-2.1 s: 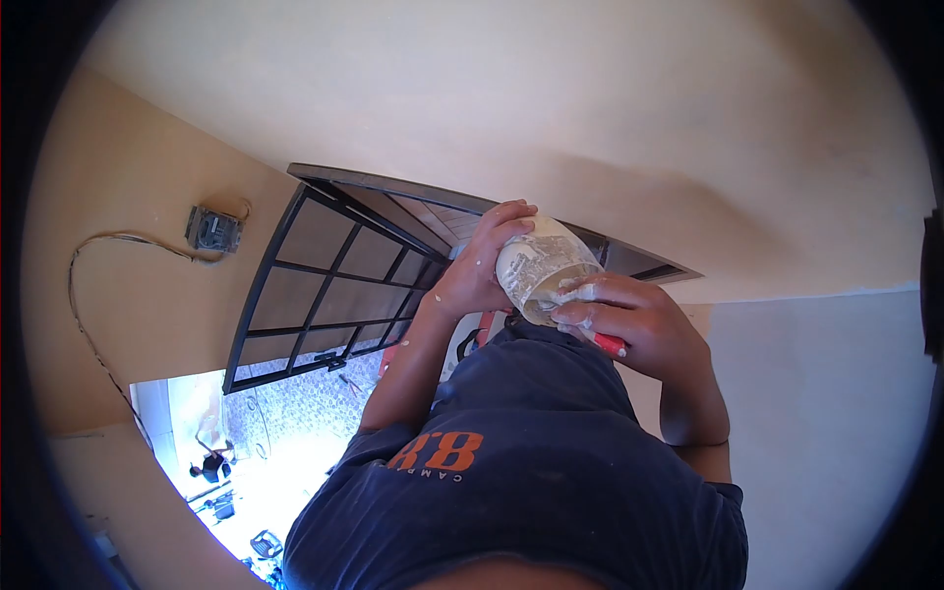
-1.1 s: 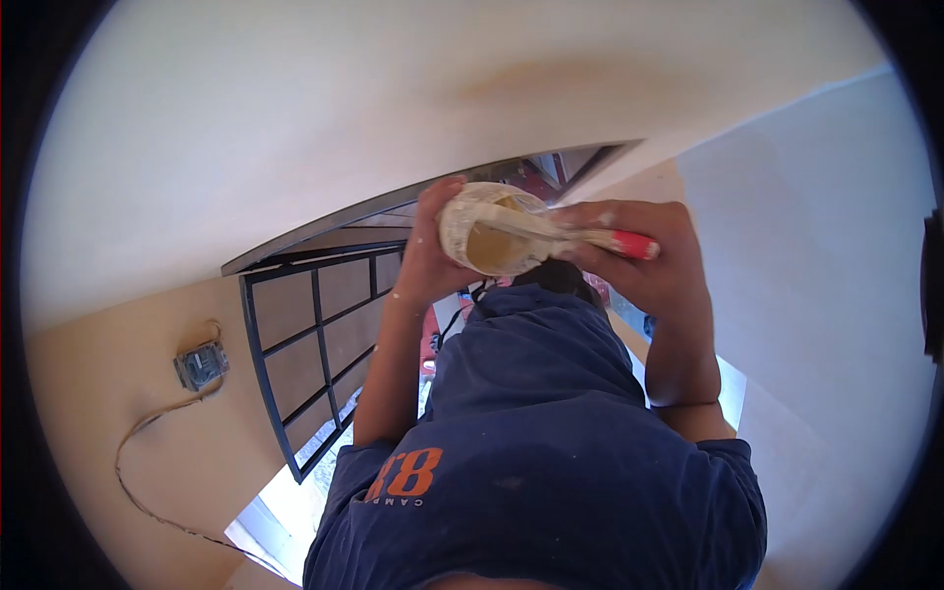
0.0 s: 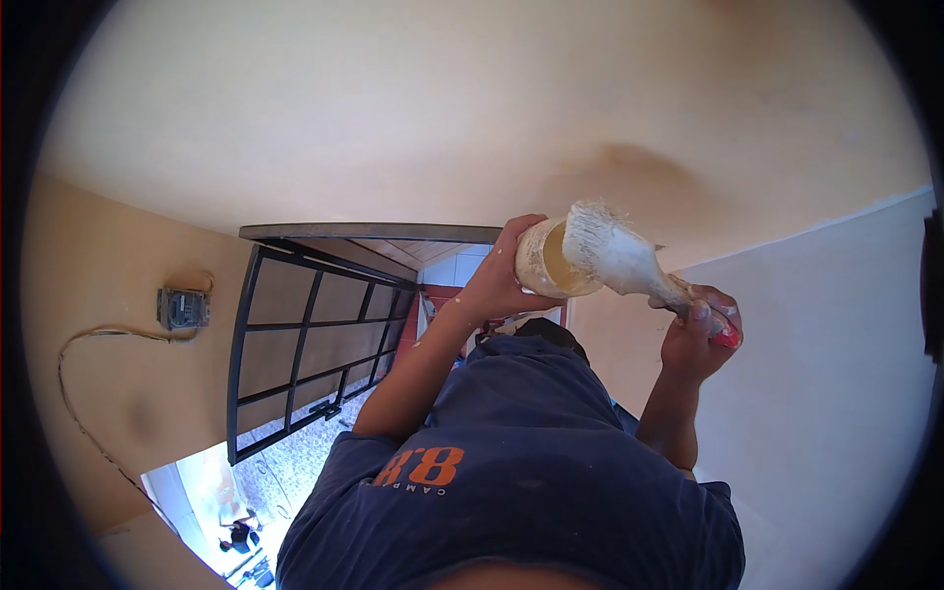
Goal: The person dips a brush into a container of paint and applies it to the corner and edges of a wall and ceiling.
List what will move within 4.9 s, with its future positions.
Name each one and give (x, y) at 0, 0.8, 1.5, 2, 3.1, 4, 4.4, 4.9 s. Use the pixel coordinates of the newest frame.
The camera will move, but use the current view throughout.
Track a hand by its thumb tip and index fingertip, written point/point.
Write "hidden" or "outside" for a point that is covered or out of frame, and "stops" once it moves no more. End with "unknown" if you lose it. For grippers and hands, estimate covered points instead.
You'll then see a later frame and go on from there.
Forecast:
cut plastic bottle paint container: (555, 258) (535, 245) (544, 251) (554, 245) (564, 243) (592, 253) (590, 254) (584, 241)
paintbrush with red-tipped handle: (649, 274) (627, 267) (631, 263) (639, 254) (665, 266) (681, 291) (678, 287) (677, 273)
left hand: (562, 303)/(544, 219) (546, 288)/(510, 204) (565, 295)/(527, 211) (572, 286)/(542, 204) (571, 284)/(548, 200) (600, 303)/(584, 208) (599, 297)/(588, 207) (586, 285)/(580, 200)
right hand: (698, 305)/(700, 292) (665, 306)/(676, 291) (661, 288)/(664, 277) (670, 280)/(672, 270) (701, 290)/(707, 281) (704, 321)/(708, 312) (709, 321)/(704, 307) (729, 308)/(719, 301)

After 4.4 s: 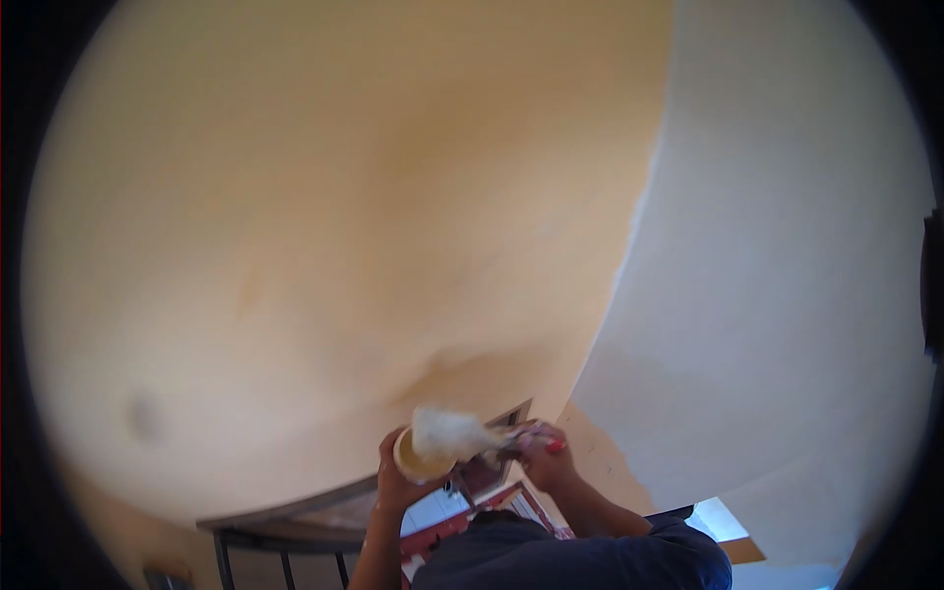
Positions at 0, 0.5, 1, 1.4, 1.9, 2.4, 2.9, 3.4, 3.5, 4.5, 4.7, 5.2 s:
cut plastic bottle paint container: (422, 456) (410, 451) (418, 445) (420, 447) (423, 442) (436, 427) (439, 409) (426, 443) (405, 466) (319, 479) (483, 283) (643, 174)
paintbrush with red-tipped handle: (481, 438) (471, 432) (478, 428) (479, 430) (486, 422) (500, 408) (522, 374) (722, 202) (738, 151) (772, 50) (744, 50) (740, 75)
left hand: (449, 475)/(400, 431) (431, 474)/(391, 430) (443, 469)/(396, 424) (447, 465)/(398, 427) (447, 464)/(399, 422) (460, 455)/(415, 411) (457, 450)/(417, 392) (442, 491)/(410, 403) (427, 503)/(381, 412) (318, 571)/(268, 347) (475, 358)/(456, 197) (655, 196)/(632, 138)
right hand: (519, 439)/(511, 434) (516, 425)/(510, 426) (511, 432)/(513, 430) (512, 433)/(511, 431) (520, 425)/(519, 423) (531, 418)/(532, 408) (557, 396)/(555, 388) (740, 244)/(733, 221) (763, 186)/(755, 168) (800, 78)/(790, 83) (768, 60)/(758, 67) (754, 80)/(750, 85)

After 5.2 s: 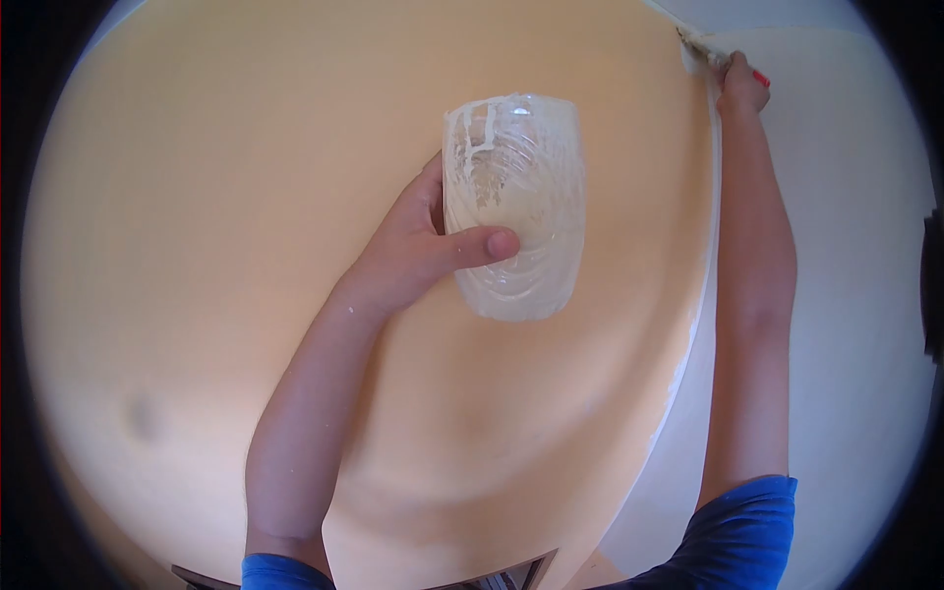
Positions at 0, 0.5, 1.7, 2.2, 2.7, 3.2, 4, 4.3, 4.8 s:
cut plastic bottle paint container: (513, 206) (707, 196) (245, 303) (145, 376) (143, 383) (137, 390) (122, 406) (114, 393) (117, 391)
paintbrush with red-tipped handle: (717, 58) (745, 113) (556, 125) outside (616, 137) (608, 80) (580, 2) outside (630, 290)
left hand: (523, 241)/(499, 150) (721, 208)/(692, 172) (235, 334)/(249, 258) (130, 426)/(152, 302) (132, 436)/(149, 310) (125, 447)/(142, 312) (115, 463)/(121, 322) (101, 454)/(121, 303) (105, 447)/(120, 313)
right hand: (736, 53)/(736, 69) (756, 112)/(753, 117) (568, 90)/(575, 102) outside (636, 97)/(647, 113) (636, 62)/(638, 74) outside/(613, 4) outside (672, 286)/(669, 292)

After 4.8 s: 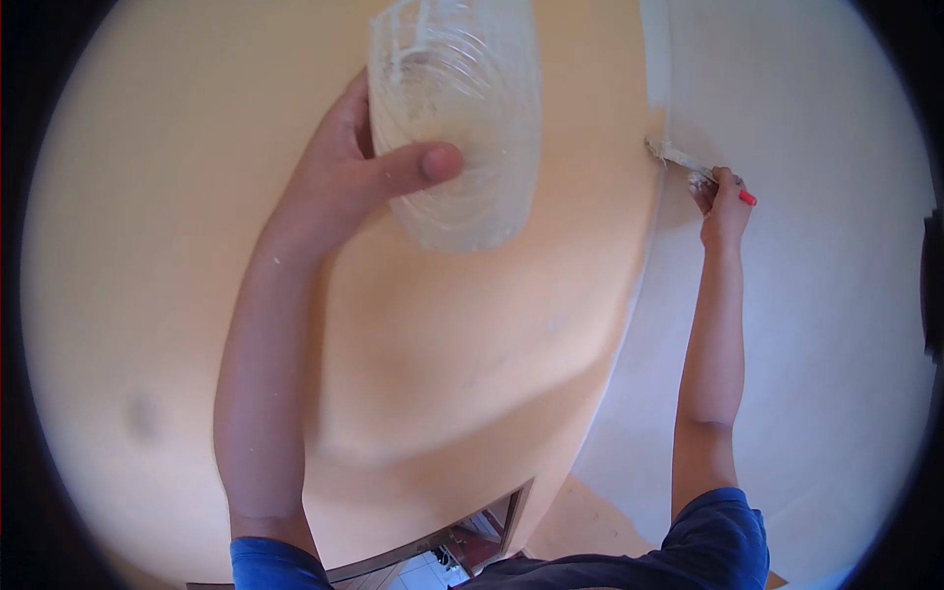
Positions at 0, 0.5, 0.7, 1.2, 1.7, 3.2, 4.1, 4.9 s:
cut plastic bottle paint container: (456, 118) (463, 126) (465, 138) (463, 154) (461, 138) (452, 136) (437, 141) (437, 185)
paintbrush with red-tipped handle: (696, 168) (713, 45) (701, 120) (696, 147) (684, 200) (714, 119) (694, 80) (653, 310)
left hand: (456, 156)/(430, 71) (467, 154)/(443, 81) (463, 159)/(447, 84) (435, 136)/(445, 102) (440, 131)/(443, 95) (433, 137)/(440, 97) (425, 170)/(419, 96) (346, 149)/(390, 133)
right hand: (719, 167)/(716, 172) (730, 37)/(727, 48) (716, 113)/(714, 117) (712, 131)/(711, 138) (701, 203)/(698, 204) (733, 118)/(725, 120) (715, 77)/(711, 79) (676, 312)/(672, 315)

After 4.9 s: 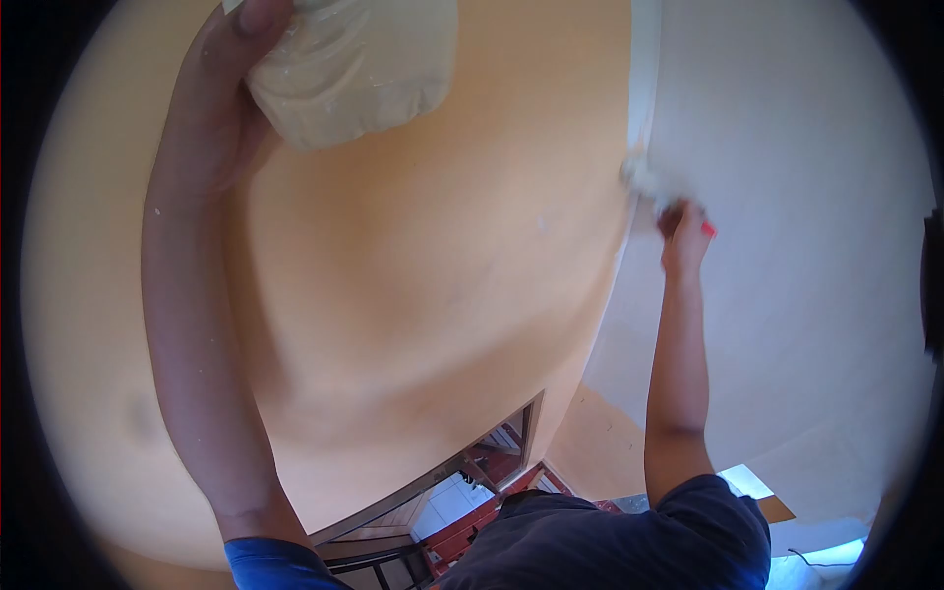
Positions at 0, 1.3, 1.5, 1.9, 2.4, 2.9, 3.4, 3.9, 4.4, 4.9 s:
cut plastic bottle paint container: (350, 47) (330, 78) (314, 72) (313, 63) (305, 55) outside outside outside outside (350, 48)
paintbrush with red-tipped handle: (659, 198) (656, 199) (683, 128) (641, 270) (690, 136) (667, 238) hidden hidden outside (654, 230)
left hand: (207, 31)/(286, 9) (220, 20)/(274, 9) (206, 31)/(252, 16) (200, 27)/(250, 18) (203, 24)/(256, 8) (258, 21)/outside outside (292, 2)/outside (374, 6)/outside (226, 56)/(299, 11)
right hand: (686, 201)/(682, 204) (672, 187)/(667, 194) (706, 130)/(699, 133) (660, 268)/(655, 271) (713, 141)/(705, 140) (693, 243)/(690, 242) unknown

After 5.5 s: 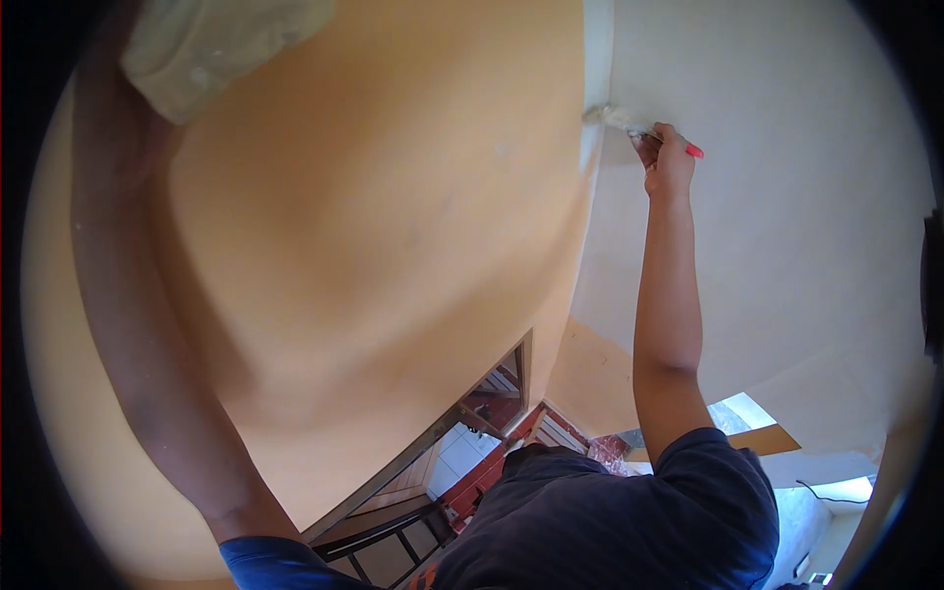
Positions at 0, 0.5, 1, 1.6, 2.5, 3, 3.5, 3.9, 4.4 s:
cut plastic bottle paint container: (218, 37) (210, 38) (201, 41) (213, 40) (234, 39) (215, 46) (192, 78) (204, 77) (213, 72)
paintbrush with red-tipped handle: (639, 128) (619, 227) (623, 170) (624, 298) (614, 193) (613, 219) (615, 196) (615, 189) (617, 187)
right hand: (657, 126)/(653, 128) (633, 226)/(630, 227) (642, 176)/(640, 176) (639, 292)/(634, 297) (636, 197)/(625, 199) (641, 208)/(625, 223) (637, 185)/(627, 195) (635, 191)/(628, 195) (632, 181)/(628, 184)

